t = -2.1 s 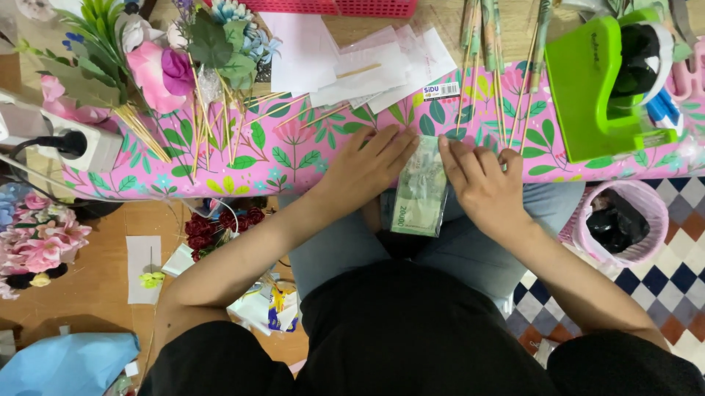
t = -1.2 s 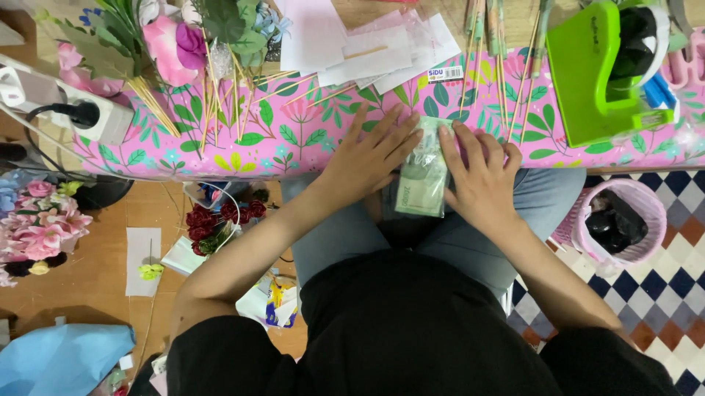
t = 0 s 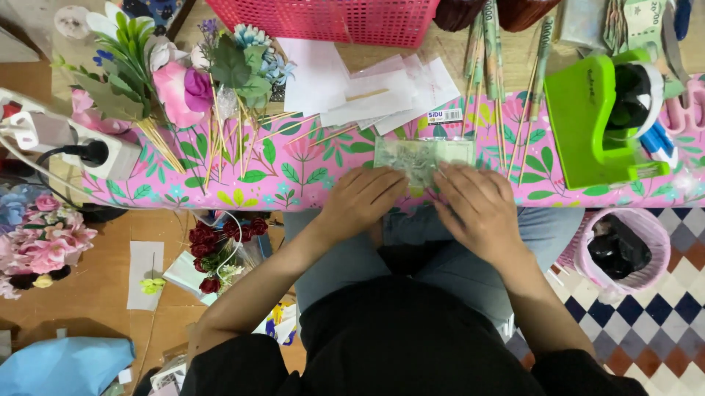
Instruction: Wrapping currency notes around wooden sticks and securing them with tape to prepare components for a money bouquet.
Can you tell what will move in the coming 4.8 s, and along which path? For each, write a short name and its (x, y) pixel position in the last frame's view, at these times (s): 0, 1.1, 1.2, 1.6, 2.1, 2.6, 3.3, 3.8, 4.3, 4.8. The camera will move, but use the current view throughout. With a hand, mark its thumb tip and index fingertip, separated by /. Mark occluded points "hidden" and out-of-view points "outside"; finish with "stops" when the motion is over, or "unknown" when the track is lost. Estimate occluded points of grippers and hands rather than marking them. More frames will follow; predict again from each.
green banknote in clear plastic sleeve: (424, 157) (437, 167) stops
left hand: (403, 185)/(409, 179) (398, 172)/(404, 177) (402, 171)/(403, 175) (407, 176)/(395, 170) (413, 187)/(413, 184) (414, 176)/(416, 175) (405, 163)/(411, 166) (416, 169)/(423, 170) (416, 177)/(427, 173) (409, 176)/(417, 175)
right hand: (440, 192)/(435, 171) (467, 184)/(467, 184) (465, 183)/(469, 183) (465, 184)/(471, 181) (467, 187)/(473, 184) (448, 181)/(448, 178) (457, 180)/(466, 177) (461, 178)/(472, 176) (449, 179)/(441, 173) (456, 178)/(453, 174)

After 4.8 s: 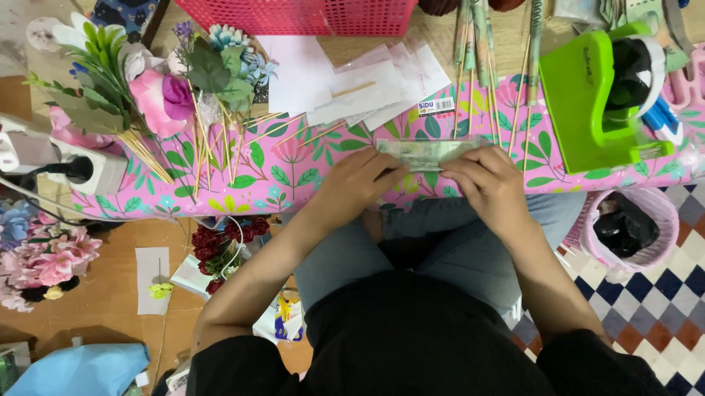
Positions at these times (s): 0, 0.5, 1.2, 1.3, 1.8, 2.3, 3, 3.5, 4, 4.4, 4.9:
left hand: (396, 168)/(405, 167) (395, 164)/(402, 164) (393, 157)/(400, 158) (393, 155)/(399, 157) (388, 150)/(395, 154) (399, 157)/(392, 156) (393, 147)/(401, 147) (394, 146)/(403, 147) (395, 146)/(402, 148) (419, 157)/(423, 134) (451, 206)/(437, 135)
right hand: (446, 167)/(443, 163) (462, 167)/(456, 165) (459, 164)/(459, 159) (459, 164)/(462, 159) (459, 160)/(470, 158) (461, 153)/(472, 154) (450, 157)/(455, 154) (454, 153)/(456, 152) (453, 152)/(462, 151) stops

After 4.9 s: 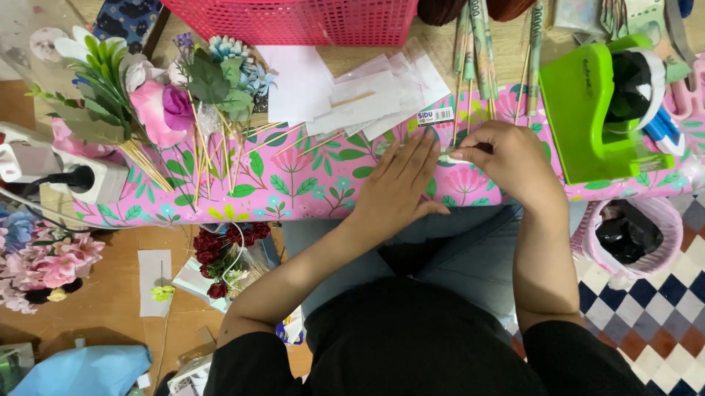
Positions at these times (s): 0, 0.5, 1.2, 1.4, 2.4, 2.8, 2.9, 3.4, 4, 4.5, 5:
green banknote in clear plastic sleeve: (445, 157) (446, 154) (430, 154) (427, 154) (429, 165) (430, 163) (430, 162) (426, 162) (429, 163) stops
left hand: (455, 212)/(441, 141) (454, 208)/(443, 139) (406, 172)/(410, 158) (404, 160)/(405, 156) (392, 159)/(404, 161) (395, 161)/(397, 162) (397, 159)/(397, 161) (391, 153)/(398, 156) (392, 154)/(397, 152) (443, 203)/(432, 145) (436, 187)/(434, 143)
right hand: (459, 155)/(465, 151) (444, 167)/(451, 140) (431, 197)/(444, 151) (429, 194)/(444, 146) (459, 167)/(462, 166) (464, 165)/(472, 159) (463, 165)/(474, 158) (445, 166)/(448, 162) (457, 167)/(445, 155) (460, 163)/(450, 159) (442, 163)/(441, 156)

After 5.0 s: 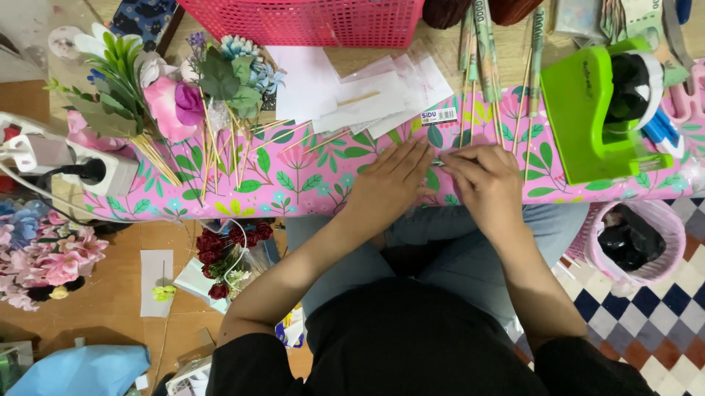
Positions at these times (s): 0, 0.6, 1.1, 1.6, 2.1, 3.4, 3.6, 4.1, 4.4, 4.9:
green banknote in clear plastic sleeve: (436, 163) (433, 166) (435, 176) (452, 185) (447, 182) (481, 199) (480, 205) (479, 198) (494, 191) (499, 197)
left hand: (438, 188)/(436, 145) (406, 156)/(406, 163) (407, 169)/(409, 169) (414, 179)/(420, 171) (409, 183)/(415, 174) (422, 221)/(438, 220) (435, 231)/(449, 225) (466, 223)/(467, 195) (475, 224)/(479, 197) (482, 228)/(488, 202)
right hand: (444, 165)/(443, 158) (453, 176)/(459, 162) (455, 182)/(460, 179) (482, 188)/(491, 178) (490, 175)/(487, 176) (538, 171)/(528, 161) (531, 168)/(525, 162) (517, 169)/(510, 165) (574, 176)/(580, 155) (635, 158)/(639, 165)

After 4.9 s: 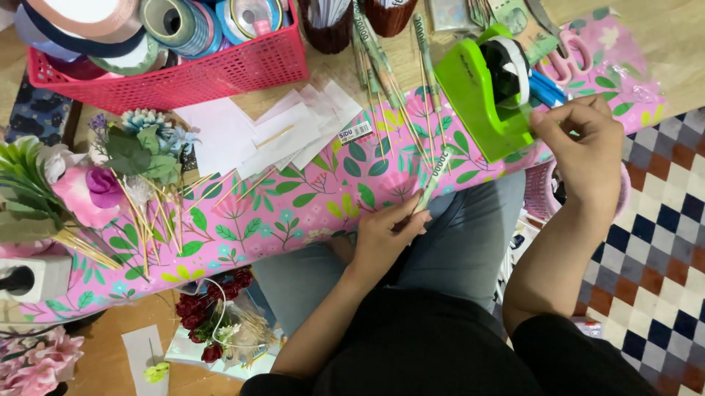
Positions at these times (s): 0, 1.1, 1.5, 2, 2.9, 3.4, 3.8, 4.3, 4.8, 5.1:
green banknote in clear plastic sleeve: (430, 187) (433, 189) (434, 191) (437, 191) (449, 202) (445, 200) (446, 208) (450, 209) (445, 204) (441, 205)
left hand: (424, 220)/(422, 194) (430, 221)/(428, 192) (431, 225)/(431, 195) (433, 225)/(432, 196) (433, 225)/(434, 202) (431, 231)/(431, 204) (430, 233)/(431, 210) (431, 235)/(434, 213) (429, 231)/(428, 212) (427, 233)/(427, 213)
right hand: (536, 117)/(542, 122) (541, 148)/(553, 153) (559, 144)/(561, 154) (540, 149)/(554, 163) (542, 147)/(556, 156) (524, 207)/(526, 199) (487, 206)/(490, 204) (478, 194)/(485, 191) (466, 189)/(476, 184) (462, 189)/(464, 178)

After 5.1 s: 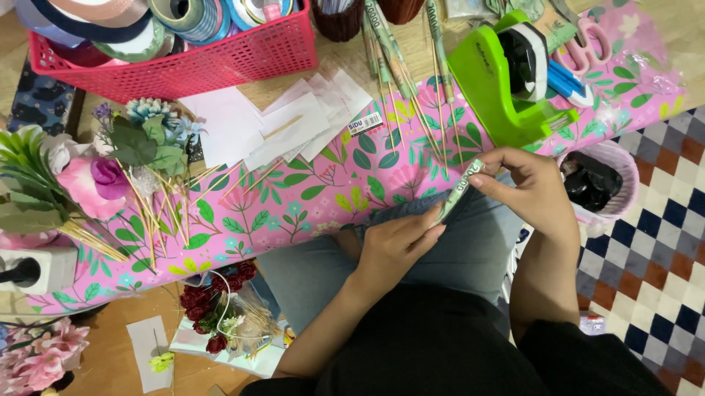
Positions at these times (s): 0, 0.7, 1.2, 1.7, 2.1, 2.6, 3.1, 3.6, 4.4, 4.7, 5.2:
green banknote in clear plastic sleeve: (453, 199) (459, 226) (451, 223) (455, 223) (450, 195) (449, 210) (455, 207) (431, 178) (423, 171) (406, 169) (457, 177)
left hand: (438, 227)/(439, 206) (448, 257)/(450, 223) (438, 249)/(446, 222) (438, 238)/(459, 224) (428, 216)/(436, 192) (427, 216)/(442, 209) (426, 222)/(449, 225) (404, 204)/(407, 193) (396, 198)/(397, 190) (390, 189)/(393, 186) (425, 210)/(423, 194)
right hand: (474, 183)/(477, 172) (486, 195)/(477, 187) (482, 188)/(477, 191) (480, 190)/(469, 185) (475, 176)/(479, 170) (476, 186)/(472, 176) (469, 184)/(465, 179) (559, 113)/(565, 106) (584, 143)/(585, 153) (562, 143)/(573, 152) (525, 195)/(566, 143)

